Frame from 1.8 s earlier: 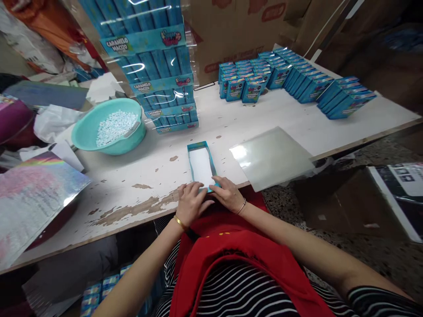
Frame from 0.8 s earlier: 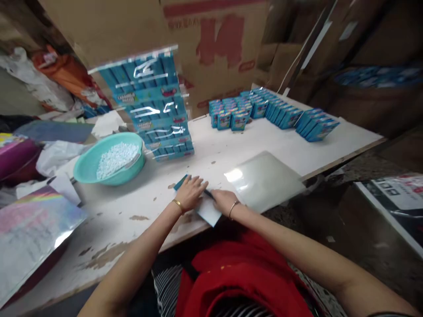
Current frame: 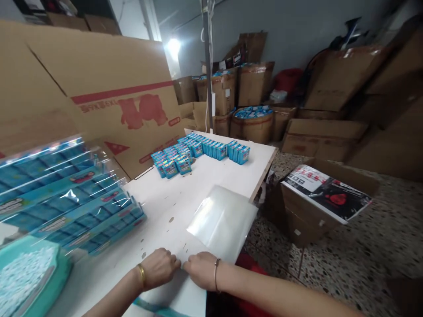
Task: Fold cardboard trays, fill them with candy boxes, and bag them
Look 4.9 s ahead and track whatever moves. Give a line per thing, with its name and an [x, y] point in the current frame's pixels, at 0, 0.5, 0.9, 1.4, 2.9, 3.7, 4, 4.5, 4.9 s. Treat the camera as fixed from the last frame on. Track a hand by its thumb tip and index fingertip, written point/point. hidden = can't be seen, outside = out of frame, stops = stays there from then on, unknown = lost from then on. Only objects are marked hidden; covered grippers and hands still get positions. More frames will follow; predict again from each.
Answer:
blue cardboard tray: [173, 292] [208, 255] [205, 257] [203, 254] [254, 176] stops
bunch of blue candy boxes: [241, 153] [241, 153] [241, 153] [241, 153] [247, 143] [250, 164] stops
bunch of blue candy boxes: [219, 151] [219, 151] [219, 151] [219, 151] [219, 151] [219, 151] [223, 142] [230, 141] [230, 142]
left hand: [173, 269]/[173, 271] [196, 239]/[198, 235] [195, 238]/[198, 238] [191, 233]/[193, 237] [250, 147]/[242, 132] [232, 147]/[225, 136] [224, 146]/[220, 140] [235, 138]/[226, 136] [235, 143]/[228, 137]
right hand: [192, 273]/[189, 273] [220, 243]/[219, 247] [221, 244]/[218, 245] [216, 240]/[211, 241] [265, 183]/[264, 174] [263, 184]/[260, 175] [263, 183]/[261, 176] stops

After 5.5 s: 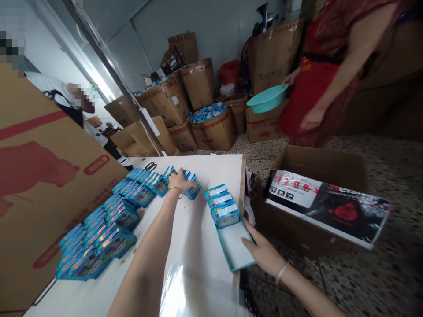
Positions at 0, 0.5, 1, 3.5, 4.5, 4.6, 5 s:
blue cardboard tray: [230, 232] [223, 256] [230, 271] hidden hidden hidden hidden
bunch of blue candy boxes: [221, 205] [211, 222] [209, 215] hidden hidden hidden hidden
bunch of blue candy boxes: [188, 183] outside [239, 287] hidden hidden hidden hidden
left hand: [195, 186]/[181, 170] outside/[155, 242] [240, 313]/[228, 239] unknown
right hand: [241, 235]/[241, 216] [235, 255]/[231, 237] [241, 252]/[232, 236] outside unknown

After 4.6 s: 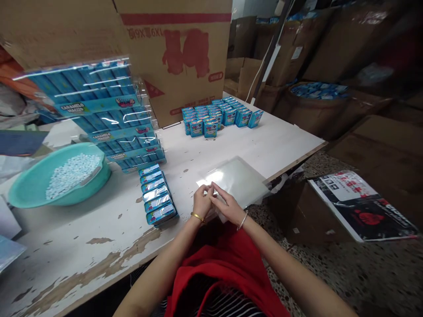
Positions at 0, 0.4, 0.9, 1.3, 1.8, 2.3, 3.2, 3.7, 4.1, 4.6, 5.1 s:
blue cardboard tray: [159, 201] [159, 201] [159, 201] [167, 199] hidden hidden [165, 246] [161, 242] stops
bunch of blue candy boxes: [153, 179] [153, 179] [153, 179] [162, 179] hidden hidden [169, 213] [166, 212] stops
bunch of blue candy boxes: [159, 206] [159, 206] [159, 206] [169, 204] hidden hidden [159, 265] [156, 257] stops
clear plastic bag: [223, 189] [221, 189] [200, 186] [205, 192] [203, 191] [192, 201] [181, 182] [172, 181] [172, 179] [169, 180] [164, 189]
left hand: [215, 187]/[212, 194] [218, 186]/[215, 191] [131, 187]/[140, 187] [149, 180]/[160, 183] unknown
right hand: [214, 195]/[212, 182] [234, 184]/[227, 181] [196, 189]/[191, 182] [186, 204]/[182, 198] [192, 191]/[186, 187] [178, 213]/[178, 214] [177, 191]/[171, 189] [181, 195]/[176, 190] [181, 191]/[182, 194] [180, 199]/[179, 196] [180, 206]/[180, 201]

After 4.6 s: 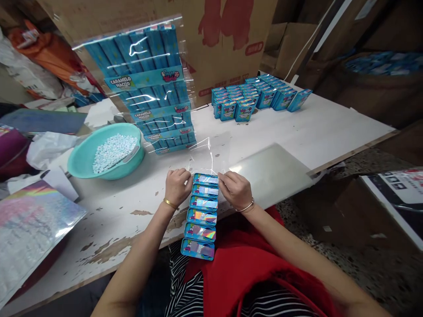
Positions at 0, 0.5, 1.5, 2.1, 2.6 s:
blue cardboard tray: [202, 218] [202, 218] [196, 237] [192, 194] [192, 193]
bunch of blue candy boxes: [205, 191] [205, 191] [187, 210] [175, 189] [175, 189]
bunch of blue candy boxes: [200, 232] [200, 232] [200, 252] [209, 183] [207, 181]
clear plastic bag: [208, 158] [200, 167] [192, 226] [190, 187] [191, 186]
left hand: [192, 175]/[190, 182] [186, 188]/[186, 193] [188, 268]/[188, 276] [195, 211]/[191, 200] [164, 190]/[165, 193]
right hand: [219, 179]/[216, 176] [216, 186]/[216, 181] [223, 246]/[229, 252] [237, 176]/[236, 184] [221, 175]/[229, 183]

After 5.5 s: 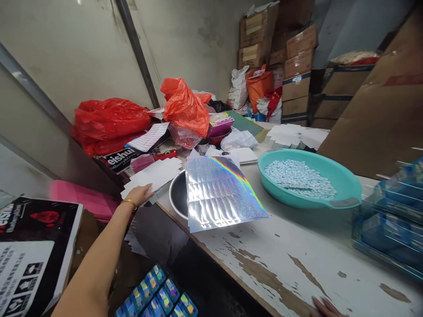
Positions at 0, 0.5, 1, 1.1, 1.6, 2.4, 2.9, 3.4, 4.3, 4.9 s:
white and blue cardboard tray blank: [155, 175] [234, 218] hidden hidden hidden hidden hidden hidden hidden hidden
stack of white cardboard blanks: [153, 180] [234, 228] hidden hidden hidden hidden hidden hidden hidden hidden

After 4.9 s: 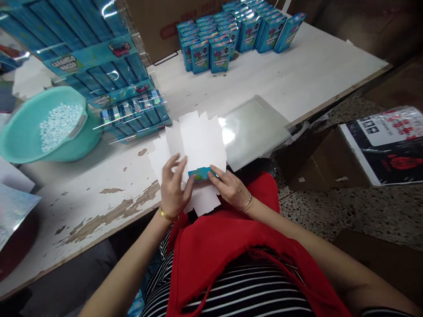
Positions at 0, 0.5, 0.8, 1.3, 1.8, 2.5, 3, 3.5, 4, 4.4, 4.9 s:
white and blue cardboard tray blank: [197, 151] [196, 148] [194, 148] [195, 147] [192, 151] [199, 181] [198, 181] [198, 182] [198, 180] [190, 171] [190, 169]
right hand: [218, 183]/[206, 173] [208, 181]/[198, 173] [206, 176]/[204, 178] [210, 173]/[219, 148] [218, 163]/[215, 143] [218, 163]/[200, 164] [209, 164]/[208, 161] [211, 160]/[208, 162] [209, 157]/[205, 160] [200, 148]/[196, 151] [202, 144]/[200, 149]

